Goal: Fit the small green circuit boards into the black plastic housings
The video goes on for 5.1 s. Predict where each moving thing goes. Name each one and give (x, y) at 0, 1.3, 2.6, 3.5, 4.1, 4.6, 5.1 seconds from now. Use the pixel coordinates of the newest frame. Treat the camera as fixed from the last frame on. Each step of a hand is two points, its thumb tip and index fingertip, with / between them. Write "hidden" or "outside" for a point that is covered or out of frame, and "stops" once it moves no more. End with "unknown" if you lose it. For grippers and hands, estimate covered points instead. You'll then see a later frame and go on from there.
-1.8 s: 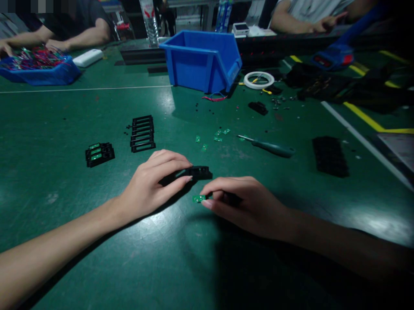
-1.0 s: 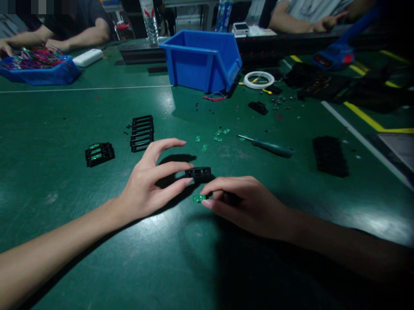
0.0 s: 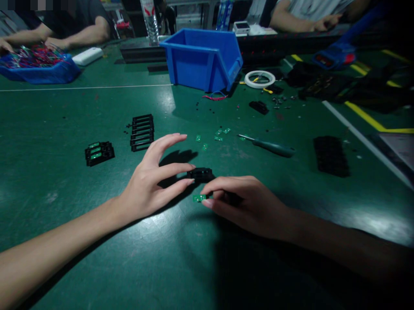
left hand: (190, 180)/(195, 169) (190, 181)/(195, 169) (189, 180)/(195, 168) (190, 180)/(195, 169) (190, 180)/(193, 178) (190, 179)/(182, 187) (187, 175)/(182, 187)

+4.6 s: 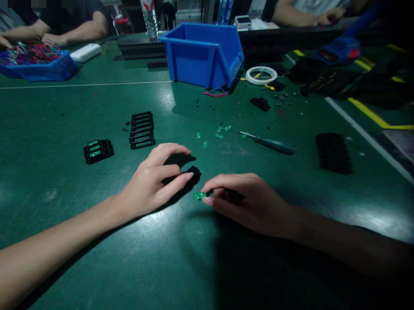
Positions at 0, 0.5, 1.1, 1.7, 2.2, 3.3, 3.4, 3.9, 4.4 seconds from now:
black plastic housing: (192, 173) (192, 174) (196, 185) (195, 186) (194, 188) (199, 191) stops
small green circuit board: (200, 196) (200, 197) (200, 196) (200, 196) (200, 195) (198, 190) (197, 187) (195, 186) (192, 186)
left hand: (191, 176)/(183, 184) (187, 173)/(182, 185) (188, 174)/(187, 177) (189, 192)/(193, 185) (189, 197)/(198, 186) (194, 200)/(196, 194) (194, 198)/(194, 194) (195, 198)/(194, 188) (197, 199)/(192, 185)
right hand: (208, 203)/(203, 197) (208, 203)/(203, 197) (209, 205)/(204, 198) (208, 202)/(204, 197) (208, 202)/(203, 198) (209, 199)/(203, 187) (210, 200)/(204, 188) (211, 200)/(197, 184) (209, 202)/(200, 195)

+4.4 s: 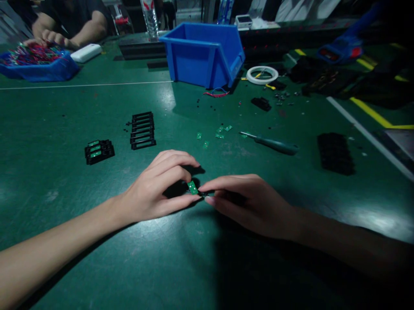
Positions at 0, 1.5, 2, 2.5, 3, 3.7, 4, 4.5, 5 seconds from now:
black plastic housing: (199, 193) (200, 188) (190, 159) (190, 145) (191, 149) (191, 152) stops
small green circuit board: (193, 187) (209, 182) (217, 139) (204, 134) (196, 142) (195, 148) stops
left hand: (197, 200)/(192, 187) (209, 206)/(201, 185) (196, 162)/(188, 160) (191, 150)/(190, 145) (192, 156)/(192, 151) (195, 156)/(192, 153) stops
right hand: (210, 204)/(201, 196) (208, 186)/(215, 192) (215, 144)/(218, 148) (202, 134)/(209, 136) (197, 141)/(198, 142) (198, 147)/(195, 149) stops

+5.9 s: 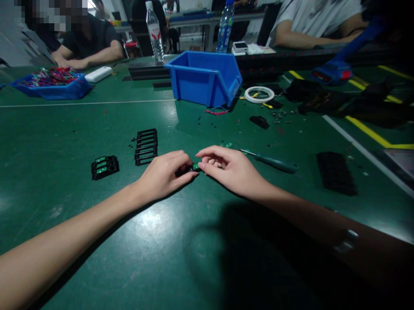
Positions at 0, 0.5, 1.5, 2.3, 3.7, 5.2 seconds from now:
left hand: (196, 174)/(190, 171) (202, 184)/(187, 174) (196, 174)/(190, 170) stops

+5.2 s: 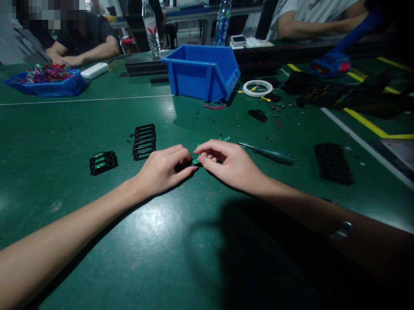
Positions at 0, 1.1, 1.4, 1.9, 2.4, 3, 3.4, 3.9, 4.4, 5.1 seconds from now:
left hand: (196, 168)/(189, 166) (195, 168)/(190, 166) (195, 168)/(190, 165) (194, 168)/(190, 165) (195, 168)/(190, 165) (195, 168)/(191, 165) (194, 166)/(193, 162) (199, 173)/(185, 169) (201, 176)/(188, 165) (201, 177)/(197, 160)
right hand: (201, 159)/(195, 157) (202, 158)/(195, 156) (201, 159)/(195, 156) (201, 158)/(195, 156) (200, 159)/(195, 156) (201, 158)/(195, 157) (201, 158)/(195, 157) (199, 157)/(200, 155) (197, 167)/(198, 161) (197, 169)/(200, 165)

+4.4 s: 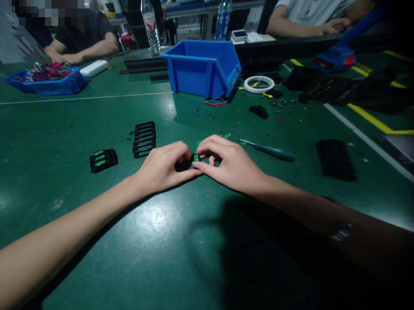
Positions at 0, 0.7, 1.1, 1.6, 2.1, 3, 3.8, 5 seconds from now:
left hand: (200, 173)/(187, 162) (200, 174)/(196, 158) stops

